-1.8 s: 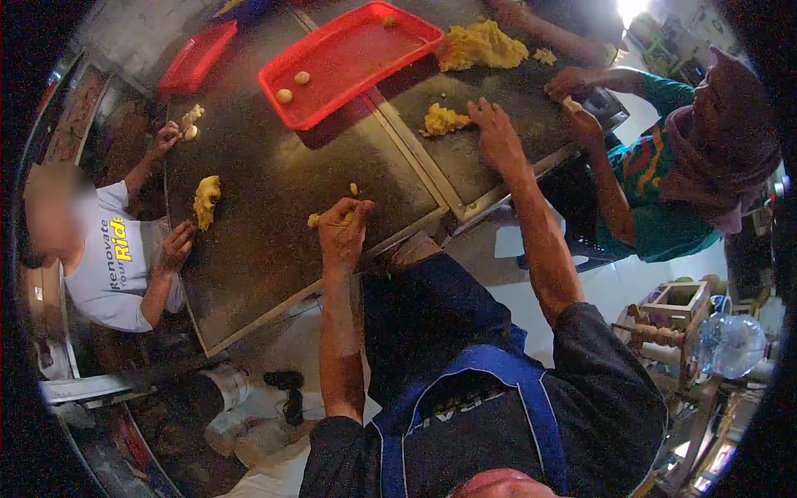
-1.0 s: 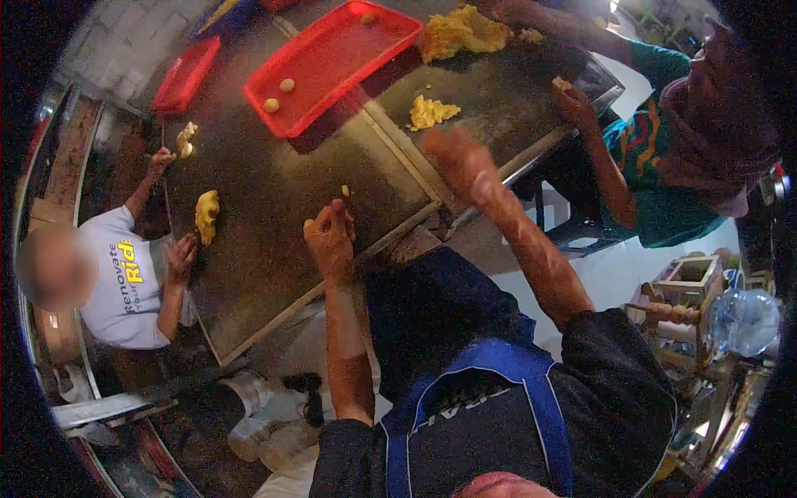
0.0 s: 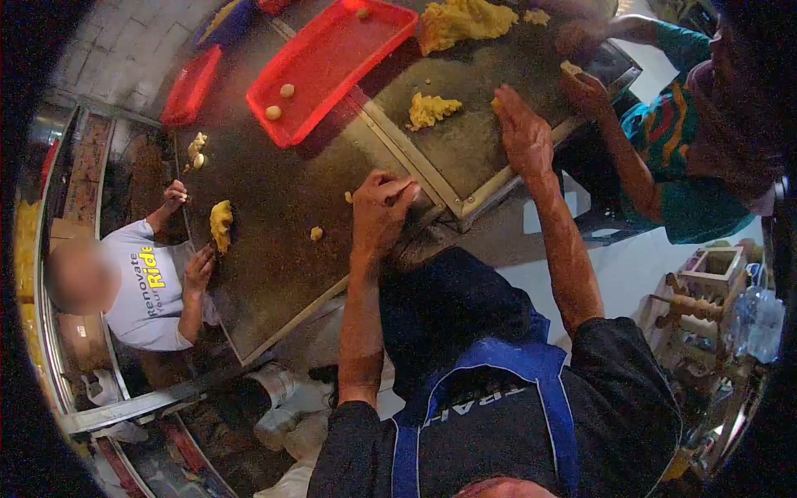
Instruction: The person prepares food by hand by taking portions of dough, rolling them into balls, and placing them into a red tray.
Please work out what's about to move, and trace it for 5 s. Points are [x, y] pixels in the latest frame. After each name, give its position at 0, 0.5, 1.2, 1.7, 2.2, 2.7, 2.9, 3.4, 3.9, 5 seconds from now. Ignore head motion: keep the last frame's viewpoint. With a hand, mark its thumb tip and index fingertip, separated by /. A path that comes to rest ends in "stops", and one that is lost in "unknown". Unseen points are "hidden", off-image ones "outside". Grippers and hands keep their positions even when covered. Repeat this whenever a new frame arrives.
filled dough ball: hidden [412, 195] hidden hidden hidden hidden hidden [387, 214] [373, 239] hidden
left hand: [417, 194]/[409, 178] [404, 199]/[410, 185] [401, 199]/[392, 171] [356, 210]/[352, 193] [374, 156]/[362, 149] [389, 167]/[377, 159] [396, 166]/[386, 154] [368, 215]/[368, 209] [361, 227]/[357, 213] [407, 188]/[408, 190]
right hand: [499, 111]/[496, 97] [501, 107]/[505, 89] [495, 116]/[501, 92] [489, 121]/[496, 101] [483, 129]/[477, 112] [487, 136]/[480, 123] [488, 131]/[477, 118] [402, 215]/[397, 197] [383, 242]/[378, 231] [397, 229]/[377, 192]

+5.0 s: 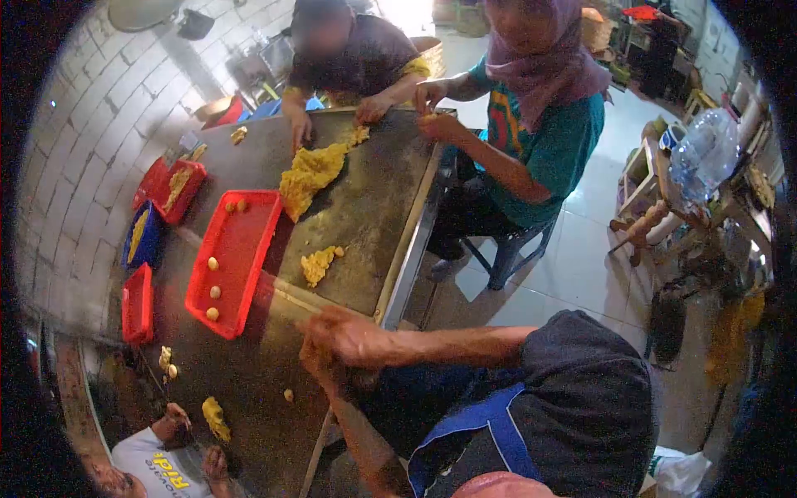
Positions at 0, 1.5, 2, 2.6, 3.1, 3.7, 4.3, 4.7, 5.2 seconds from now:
small yellow dough clump: [320, 264] [310, 270] [316, 270] [316, 270] [310, 277] stops
left hand: [322, 327]/[326, 328] [303, 333]/[312, 339] [293, 353]/[306, 362] [288, 358]/[308, 370] [296, 359]/[312, 371] [301, 355]/[309, 360] [282, 373]/[302, 382] stops
right hand: [331, 358]/[303, 339] [322, 268]/[307, 258] [343, 267]/[334, 254] [305, 252]/[299, 244] [321, 271]/[309, 268] [349, 257]/[335, 248] [340, 300]/[328, 291] [351, 286]/[337, 278] [365, 265]/[356, 258]

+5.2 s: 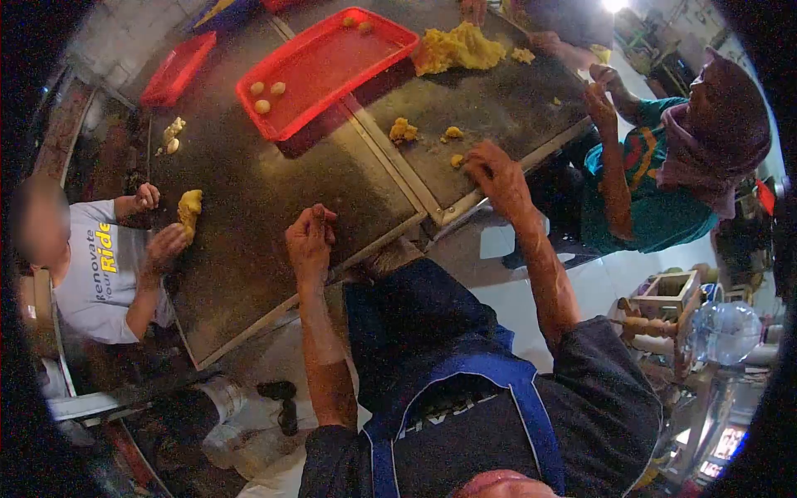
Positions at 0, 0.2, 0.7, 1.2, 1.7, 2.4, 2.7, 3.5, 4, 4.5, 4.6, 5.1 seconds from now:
filled dough ball: hidden hidden [391, 198] [392, 199] [331, 39] [331, 32] stops
round dough piece: [294, 230] [294, 230] [294, 230] [294, 230] [309, 217] [335, 196] [331, 202] [354, 195] hidden hidden hidden hidden
left hand: [314, 203]/[327, 226] [363, 202]/[359, 206] [391, 197]/[390, 189] [381, 158]/[353, 135] [342, 91]/[304, 63] [333, 196]/[328, 191] [329, 200]/[322, 196] [334, 196]/[328, 189] [383, 212]/[379, 206] [395, 167]/[389, 156] [401, 174]/[396, 162] [386, 170]/[377, 162]
right hand: [477, 161]/[472, 149] [481, 132]/[480, 125] [482, 132]/[482, 125] [482, 132]/[481, 125] [483, 131]/[482, 125] [481, 136]/[479, 129] [479, 134]/[479, 128] [479, 134]/[480, 127] [480, 137]/[480, 129] [459, 164]/[451, 154] [467, 168]/[459, 161] [484, 159]/[471, 149]

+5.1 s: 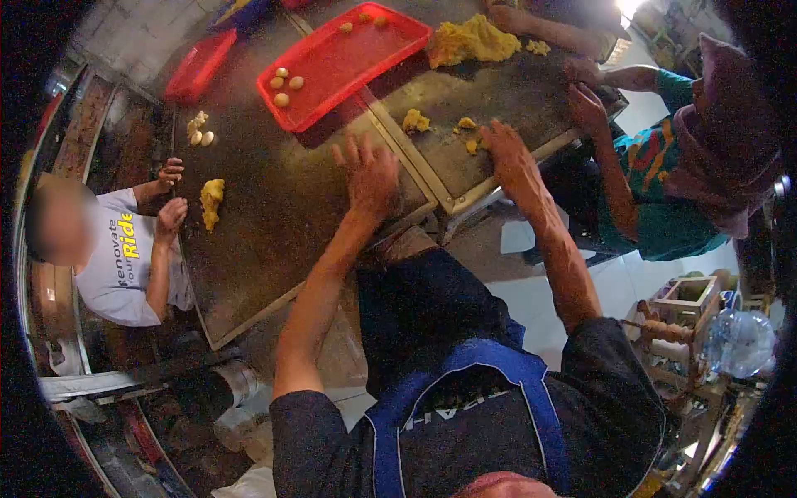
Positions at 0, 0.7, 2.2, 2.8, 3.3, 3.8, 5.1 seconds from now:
round dough piece: hidden [389, 195] hidden hidden hidden [372, 191] hidden
left hand: [397, 159]/[388, 153] [375, 203]/[373, 203] [399, 169]/[402, 170] [409, 180]/[406, 179] [410, 180]/[404, 175] [402, 188]/[387, 176] [354, 182]/[358, 200]
right hand: [494, 149]/[482, 139] [400, 208]/[399, 189] [385, 216]/[372, 189] [418, 203]/[394, 176] [411, 202]/[393, 174] [470, 137]/[471, 120] [460, 114]/[461, 102]

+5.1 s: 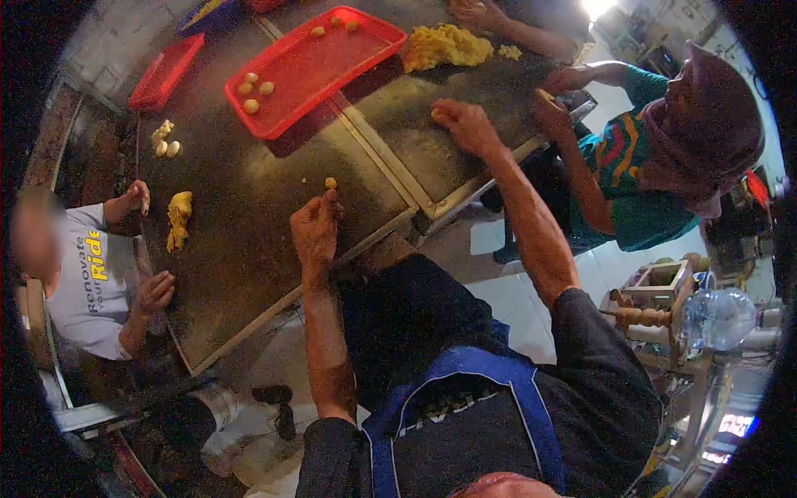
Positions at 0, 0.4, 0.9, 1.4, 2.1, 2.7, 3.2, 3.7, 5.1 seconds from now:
round dough piece: hidden hidden [316, 221] [318, 222] [331, 219] [343, 217] [336, 216] hidden [380, 198]
left hand: [336, 191]/[340, 209] [339, 191]/[342, 208] [342, 208]/[333, 204] [336, 203]/[335, 212] [308, 200]/[312, 209] [361, 191]/[353, 207] [357, 189]/[352, 205] [370, 197]/[367, 204] [382, 193]/[377, 183]
right hand: [438, 120]/[438, 108] [461, 132]/[458, 113] [469, 120]/[466, 107] [450, 150]/[447, 141] [357, 147]/[355, 134] [457, 155]/[443, 142] [473, 152]/[471, 144] [472, 130]/[470, 122] [474, 129]/[474, 123]

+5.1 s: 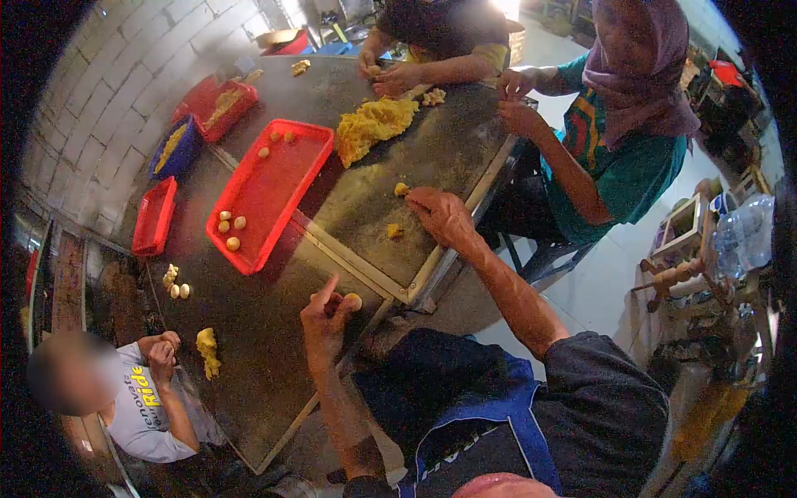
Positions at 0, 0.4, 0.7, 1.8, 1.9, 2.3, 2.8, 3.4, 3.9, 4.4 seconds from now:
round dough piece: [352, 303] [353, 302] [352, 302] [264, 175] [256, 169] [256, 169] [256, 169] [256, 169] [256, 169] hidden
small pale dough ball: [315, 298] [315, 298] [315, 298] [315, 298] [314, 300] [308, 312] [302, 322] [299, 299] hidden hidden
left hand: [351, 299]/[345, 291] [349, 299]/[346, 295] [341, 272]/[331, 263] [266, 221]/[247, 216] [299, 277]/[282, 264] [310, 311]/[303, 308] [303, 318]/[297, 318] [294, 320]/[288, 312] [342, 294]/[329, 295] [337, 270]/[325, 264]
right hand: [413, 206]/[412, 198] [414, 206]/[412, 198] [414, 207]/[412, 200] [413, 209]/[411, 200] [408, 212]/[407, 203] [414, 215]/[407, 205] [413, 212]/[406, 201] [405, 240]/[394, 234] [411, 222]/[404, 214] [410, 219]/[408, 203]

